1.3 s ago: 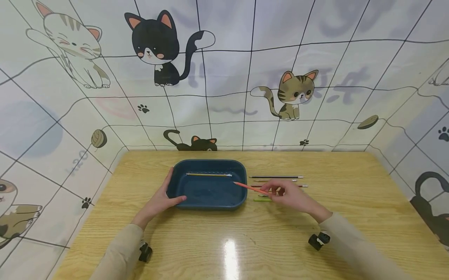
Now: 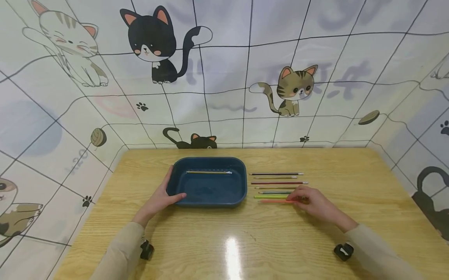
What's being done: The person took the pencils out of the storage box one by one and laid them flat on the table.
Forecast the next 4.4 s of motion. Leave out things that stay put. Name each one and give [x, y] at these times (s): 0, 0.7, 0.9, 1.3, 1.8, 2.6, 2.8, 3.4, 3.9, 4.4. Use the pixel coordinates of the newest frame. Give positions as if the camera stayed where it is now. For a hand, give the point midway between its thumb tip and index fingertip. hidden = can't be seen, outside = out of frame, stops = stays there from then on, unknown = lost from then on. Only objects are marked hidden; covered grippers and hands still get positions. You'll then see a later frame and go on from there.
right hand: [293, 203] [295, 202] [294, 203] [294, 203] [286, 200] [250, 187] [244, 184] [224, 177] [217, 174] [214, 172]

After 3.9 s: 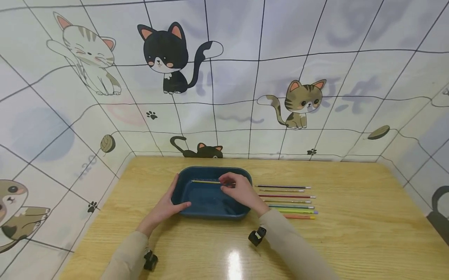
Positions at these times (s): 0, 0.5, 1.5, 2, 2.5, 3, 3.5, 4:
thin yellow pencil with white eraser: [214, 182] [214, 182] [212, 188] [211, 189] [210, 187] [208, 180] [226, 185] [240, 197]
right hand: [223, 184] [220, 182] [220, 190] [220, 190] [219, 191] [221, 185] [242, 190] [258, 201]

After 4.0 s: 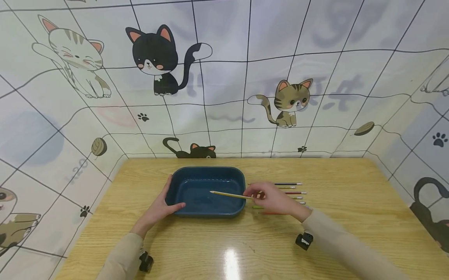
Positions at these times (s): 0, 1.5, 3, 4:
thin yellow pencil with white eraser: [234, 195] [280, 216] [281, 220] [277, 218]
right hand: [251, 199] [294, 217] [298, 220] [293, 218]

